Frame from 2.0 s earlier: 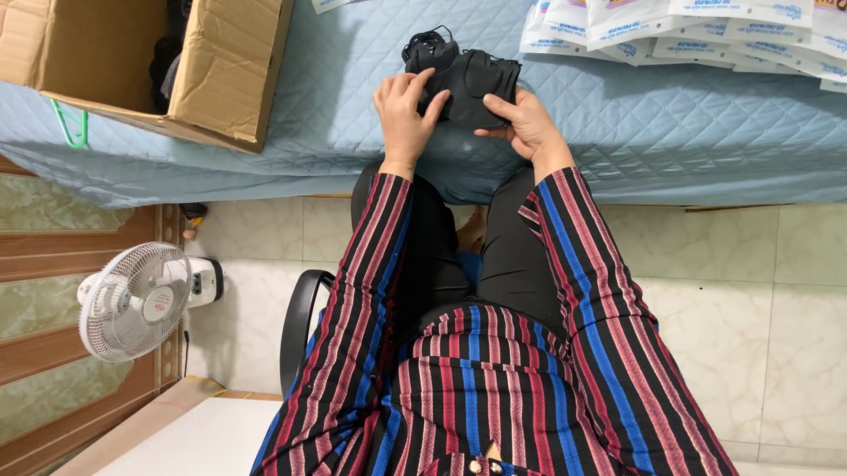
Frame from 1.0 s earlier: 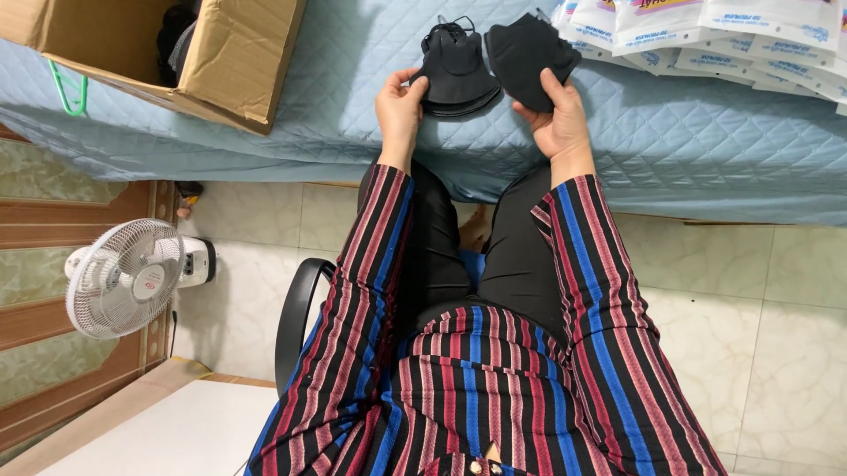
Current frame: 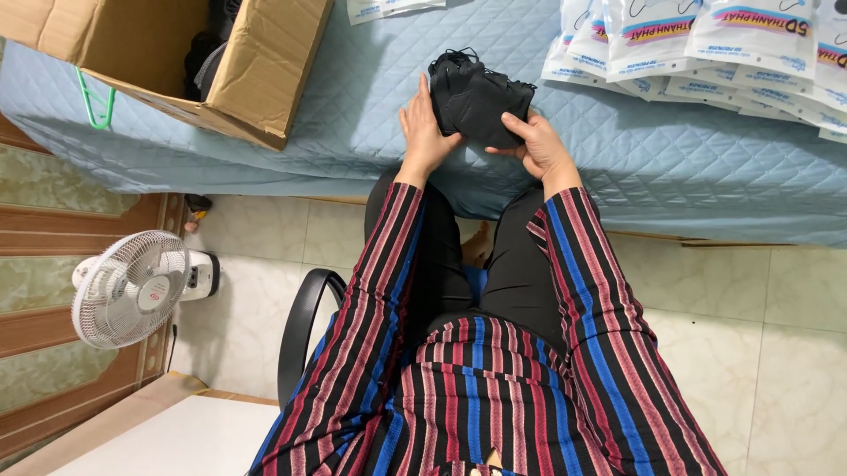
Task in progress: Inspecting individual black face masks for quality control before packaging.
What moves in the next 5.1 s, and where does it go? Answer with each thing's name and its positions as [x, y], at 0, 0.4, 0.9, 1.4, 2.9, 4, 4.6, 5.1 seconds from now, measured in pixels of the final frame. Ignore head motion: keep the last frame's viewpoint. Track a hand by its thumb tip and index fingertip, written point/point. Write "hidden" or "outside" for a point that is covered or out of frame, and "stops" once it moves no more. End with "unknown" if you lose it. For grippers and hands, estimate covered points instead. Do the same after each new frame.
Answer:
bunch of black face masks: [492, 106] [507, 101] [497, 107] [509, 114] [528, 85] [499, 100] [487, 110] [524, 93]
black face mask: hidden hidden hidden [485, 109] [457, 95] [441, 106] hidden hidden
black face mask: hidden hidden hidden hidden hidden hidden [459, 123] [465, 65]
left hand: [463, 133]/[422, 74] [455, 134]/[418, 72] [473, 121]/[457, 86] [468, 122]/[461, 109] [430, 117]/[424, 93] [404, 82]/[411, 73] [439, 114]/[432, 113] [413, 76]/[413, 63]
right hand: [501, 113]/[497, 106] [517, 105]/[508, 100] [507, 116]/[502, 106] [510, 117]/[510, 112] [541, 89]/[541, 82] [505, 101]/[511, 94] [492, 108]/[495, 105] [532, 94]/[528, 93]

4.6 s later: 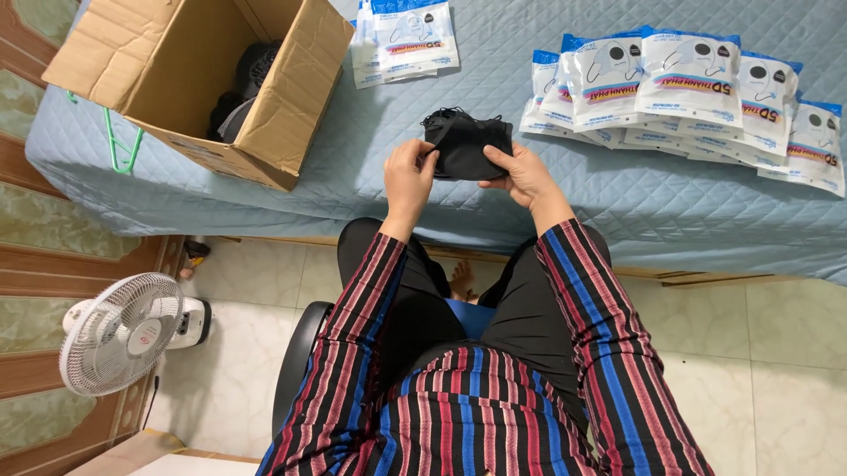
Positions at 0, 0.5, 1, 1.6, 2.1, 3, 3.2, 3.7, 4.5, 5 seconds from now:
bunch of black face masks: [479, 149] [509, 138] [520, 141] [512, 149] [509, 150] [508, 154] [507, 154] [518, 146] stops
black face mask: [461, 144] [465, 100] [469, 121] [465, 140] [461, 129] [461, 129] [461, 129] hidden hidden hidden
black face mask: hidden hidden hidden hidden hidden hidden [516, 134] [475, 113] [468, 131] [473, 121]
left hand: [438, 153]/[433, 153] [417, 123]/[416, 112] [423, 139]/[422, 130] [422, 158]/[421, 146] [417, 146]/[401, 137] [472, 160]/[468, 144] [465, 153]/[465, 146] [425, 140]/[423, 129] [422, 159]/[421, 146] [414, 149]/[405, 141]
right hand: [483, 147]/[485, 146] [515, 139]/[513, 138] [534, 149]/[532, 146] [523, 152]/[522, 150] [521, 154]/[520, 150] [515, 159]/[514, 152] [517, 157]/[515, 152] [530, 150]/[527, 149] [542, 144]/[526, 148] [531, 148]/[520, 152]

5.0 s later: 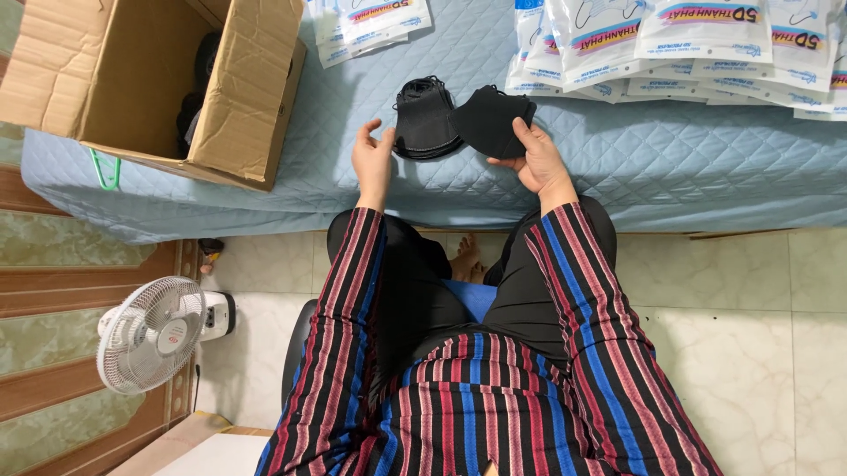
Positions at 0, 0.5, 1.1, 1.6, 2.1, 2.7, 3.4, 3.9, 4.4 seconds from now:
black face mask: hidden hidden [484, 120] [475, 111] [419, 99] [427, 119] [427, 120] [429, 112] [429, 112]
left hand: [389, 131]/[379, 122] [460, 127]/[446, 100] [464, 134]/[466, 116] [443, 116]/[448, 106] [392, 118]/[387, 104] [403, 136]/[399, 120] [406, 135]/[397, 121] [416, 112]/[410, 96] [463, 130]/[449, 101]

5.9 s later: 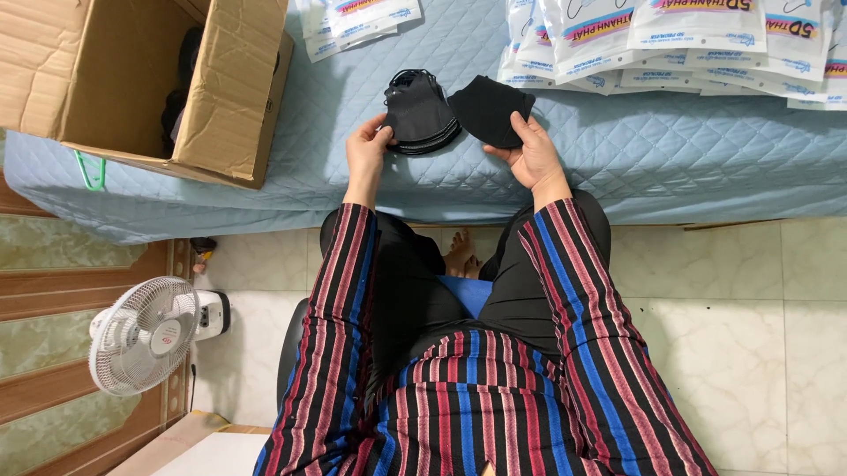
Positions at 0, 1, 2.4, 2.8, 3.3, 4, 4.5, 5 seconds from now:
black face mask: hidden hidden [463, 112] [413, 99] [418, 115] stops
left hand: [390, 129]/[385, 114] [400, 117]/[393, 101] [426, 112]/[427, 100] [384, 112]/[379, 100] [391, 131]/[384, 118] [383, 451]/[451, 417] outside/[486, 458] [444, 239]/[484, 196]
right hand: [513, 112]/[504, 108] [504, 116]/[500, 112] [503, 114]/[498, 112] [508, 111]/[501, 112] [511, 111]/[503, 110] [515, 112]/[507, 111] [514, 112]/[506, 112] [529, 102]/[502, 107]

